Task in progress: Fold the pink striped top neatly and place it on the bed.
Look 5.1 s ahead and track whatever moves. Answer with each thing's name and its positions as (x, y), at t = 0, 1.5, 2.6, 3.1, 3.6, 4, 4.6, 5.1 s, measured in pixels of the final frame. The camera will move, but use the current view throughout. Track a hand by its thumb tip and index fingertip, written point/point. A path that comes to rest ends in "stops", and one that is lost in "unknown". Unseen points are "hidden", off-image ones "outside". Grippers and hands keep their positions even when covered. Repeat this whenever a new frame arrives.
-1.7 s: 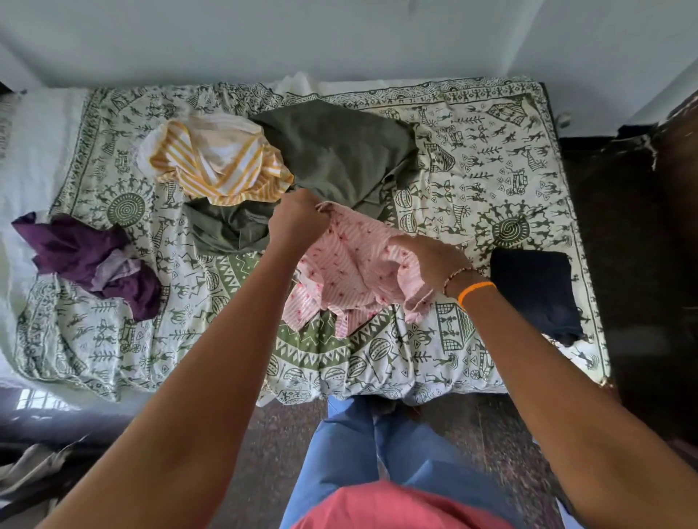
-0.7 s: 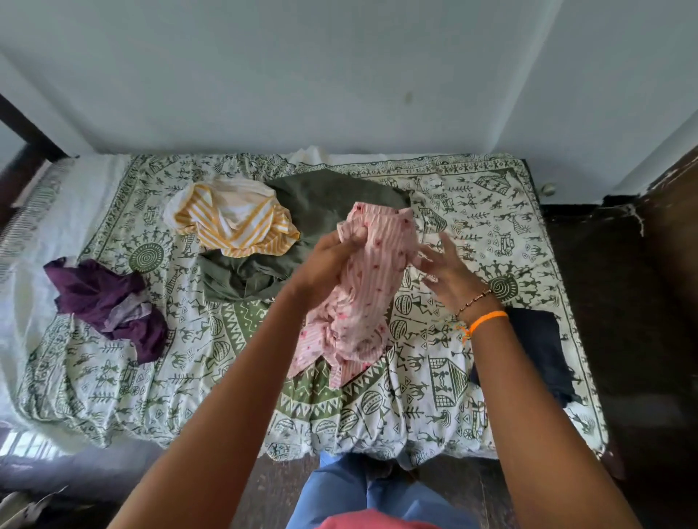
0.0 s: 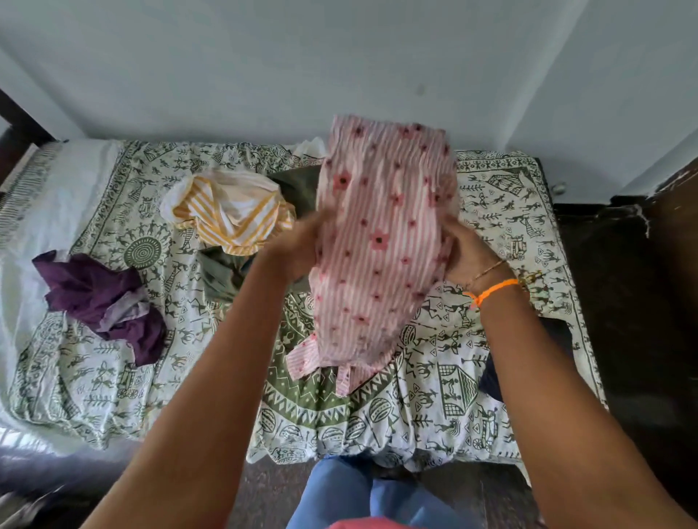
pink striped floral top: (378, 240) (360, 267) (362, 236) (366, 248) (366, 243) (357, 243) (364, 240) (366, 245)
left hand: (339, 208)/(363, 224) (336, 202)/(343, 211) (341, 160)/(367, 171) (343, 189)/(347, 193) (328, 166)/(350, 188) (318, 166)/(345, 183) (317, 160)/(345, 172) (338, 167)/(369, 184)
right hand: (429, 215)/(407, 218) (422, 206)/(419, 216) (431, 215)/(421, 227) (443, 184)/(424, 203) (423, 199)/(407, 226) (430, 225)/(413, 220) (444, 218)/(435, 215) (408, 218)/(396, 227)

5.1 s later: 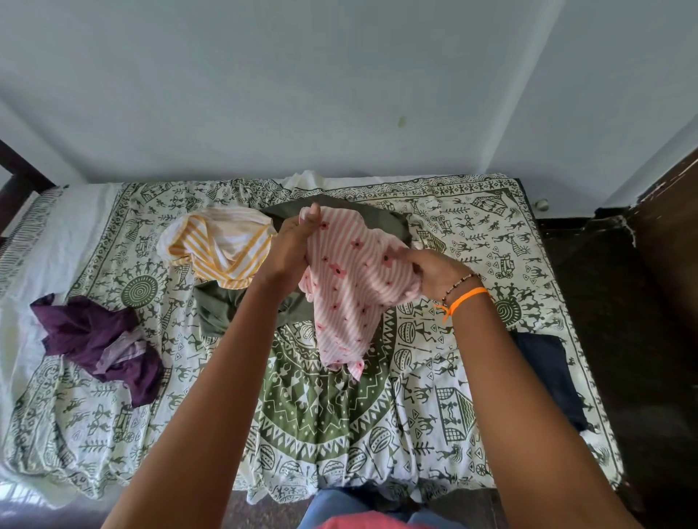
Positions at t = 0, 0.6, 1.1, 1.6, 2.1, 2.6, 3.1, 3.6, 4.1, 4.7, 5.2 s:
pink striped floral top: (351, 278) (375, 261) (393, 271) (400, 282) (381, 253) (376, 246) (360, 236) (352, 235) (345, 252) (353, 293) (360, 366)
left hand: (320, 208)/(349, 223) (324, 222)/(329, 217) (332, 242)/(306, 232) (368, 265)/(373, 284) (322, 197)/(310, 207) (326, 214)/(334, 188) (303, 187)/(317, 186) (314, 210)/(316, 184) (306, 198)/(297, 196) (319, 331)/(322, 321) (332, 423)/(334, 420)
right hand: (391, 250)/(381, 258) (431, 217)/(437, 202) (419, 198)/(419, 197) (421, 204)/(423, 202) (440, 207)/(458, 202) (446, 189)/(437, 164) (420, 187)/(412, 179) (400, 191)/(391, 183) (396, 199)/(387, 194) (394, 303)/(393, 305) (400, 410)/(394, 405)

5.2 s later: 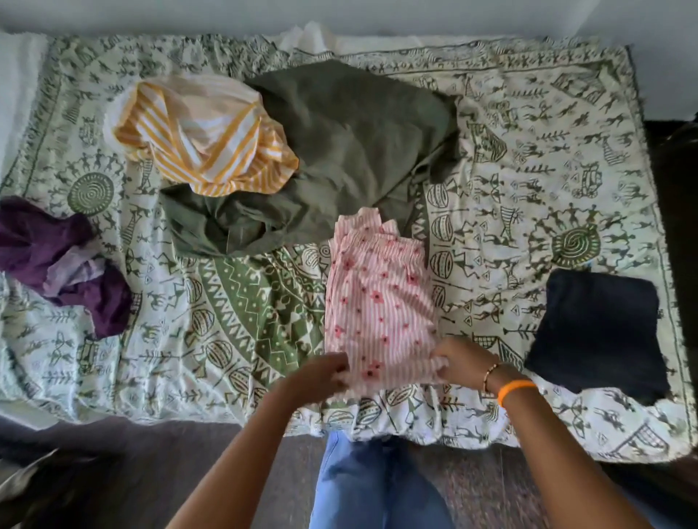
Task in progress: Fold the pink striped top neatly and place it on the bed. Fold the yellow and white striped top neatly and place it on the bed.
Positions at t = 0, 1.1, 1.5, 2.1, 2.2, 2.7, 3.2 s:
pink striped floral top: (380, 308) (374, 256) (416, 258) (470, 283) (471, 282) (478, 282) (478, 282)
left hand: (343, 381)/(345, 375) (352, 282)/(341, 291) (380, 275)/(381, 271) (436, 308)/(431, 307) (435, 300)/(421, 292) (370, 258)/(376, 252) (286, 245)/(294, 244)
right hand: (434, 371)/(424, 362) (398, 265)/(400, 271) (444, 262)/(436, 262) (505, 309)/(519, 294) (510, 304)/(533, 276) (405, 247)/(398, 239) (315, 216)/(324, 218)

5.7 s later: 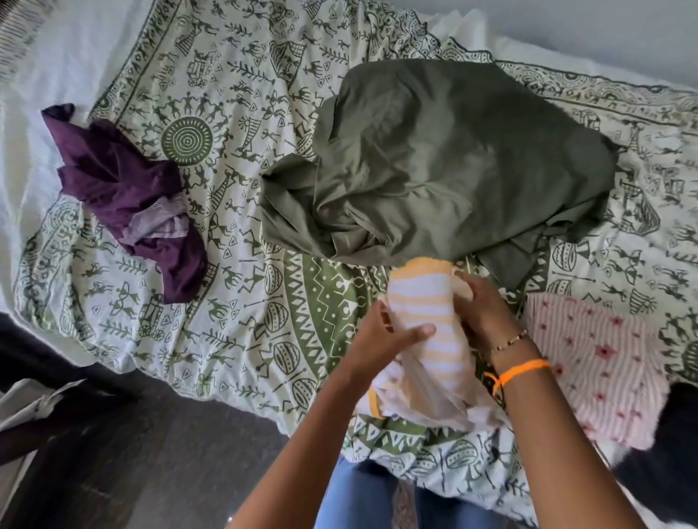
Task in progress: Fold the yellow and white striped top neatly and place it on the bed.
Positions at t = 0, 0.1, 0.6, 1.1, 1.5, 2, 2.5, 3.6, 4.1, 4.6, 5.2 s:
yellow and white striped top: (428, 349) (424, 342) (440, 336) (499, 350) (545, 350) (505, 317) (477, 329) (482, 358) (474, 312) (489, 285) (557, 297)
left hand: (433, 329)/(415, 304) (418, 325)/(401, 306) (478, 372)/(457, 267) outside outside unknown
right hand: (436, 293)/(429, 287) (442, 276)/(437, 274) (499, 337)/(507, 330) unknown

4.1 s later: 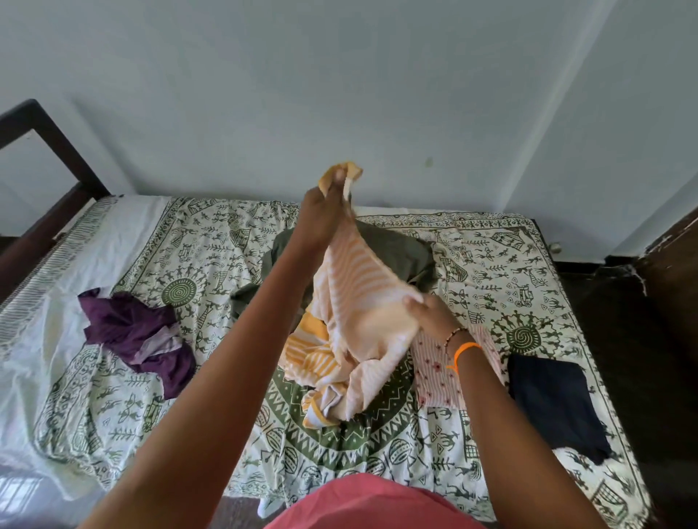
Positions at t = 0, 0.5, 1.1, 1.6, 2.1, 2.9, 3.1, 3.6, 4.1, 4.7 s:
yellow and white striped top: (351, 322) (349, 304) (369, 293) (385, 296) (385, 295) (388, 305) (389, 289) (380, 305) (366, 314) (367, 314)
left hand: (345, 174)/(357, 198) (366, 198)/(370, 195) (377, 182)/(371, 175) (423, 236)/(410, 215) (414, 238)/(419, 174) (412, 227)/(409, 220) (403, 177)/(399, 169) (362, 272)/(359, 274) (361, 320)/(365, 326) (373, 339)/(394, 335)
right hand: (401, 300)/(408, 316) (379, 301)/(379, 303) (389, 236)/(387, 219) (433, 181)/(438, 184) (425, 209)/(426, 227) (421, 246)/(424, 224) (435, 302)/(438, 291) (417, 319)/(415, 315) (377, 328)/(376, 329) (394, 334)/(384, 325)

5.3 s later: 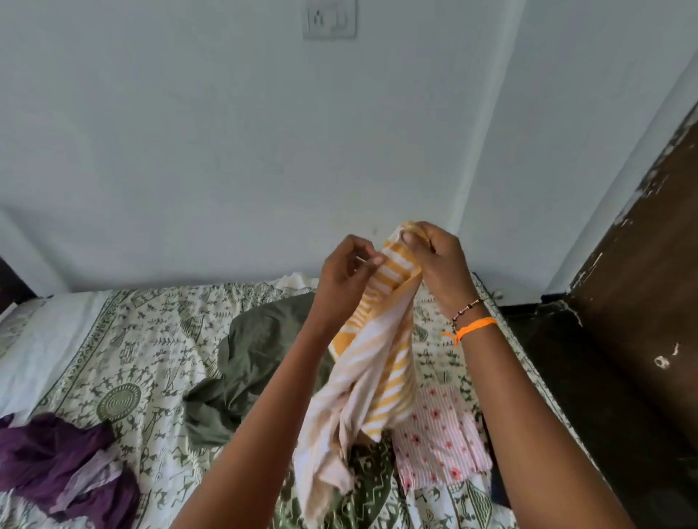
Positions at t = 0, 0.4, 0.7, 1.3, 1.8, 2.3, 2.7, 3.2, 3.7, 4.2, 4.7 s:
yellow and white striped top: (365, 365) (403, 323) (405, 338) (394, 343) (403, 339) (393, 342) (380, 370) (392, 361) (367, 380) (378, 358) (356, 357)
left hand: (379, 259)/(375, 258) (389, 234)/(389, 243) (394, 281)/(397, 277) (394, 226)/(385, 223) (379, 292)/(372, 288) (348, 305)/(352, 306) (392, 246)/(388, 251) (366, 300)/(363, 305) (336, 282)/(325, 302) (342, 298)/(318, 317) (325, 304)/(324, 314)
right hand: (400, 233)/(396, 237) (410, 144)/(393, 166) (430, 157)/(414, 177) (397, 227)/(397, 227) (432, 177)/(426, 174) (431, 199)/(434, 202) (388, 256)/(385, 250) (426, 229)/(418, 219) (379, 285)/(367, 259) (389, 250)/(392, 240) (369, 255)/(372, 253)

